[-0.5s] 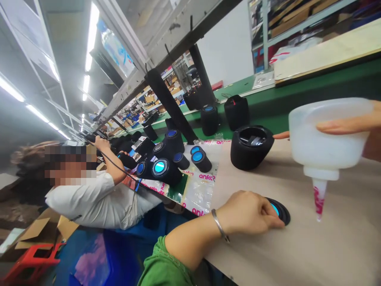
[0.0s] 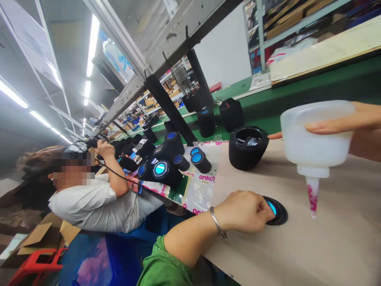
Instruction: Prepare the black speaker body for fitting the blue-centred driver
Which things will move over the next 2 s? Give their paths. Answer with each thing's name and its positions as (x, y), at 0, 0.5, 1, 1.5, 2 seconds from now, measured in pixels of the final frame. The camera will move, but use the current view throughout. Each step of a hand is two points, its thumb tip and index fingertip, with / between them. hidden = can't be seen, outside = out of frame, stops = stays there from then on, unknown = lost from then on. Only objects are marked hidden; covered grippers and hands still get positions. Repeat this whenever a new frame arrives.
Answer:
black oval driver with blue centre: (271, 209) (241, 140) (248, 132) (248, 132) (246, 134)
left hand: (273, 216)/(267, 218) (227, 145)/(227, 148) (240, 136)/(241, 139) (242, 135)/(242, 140) (231, 137)/(244, 122)

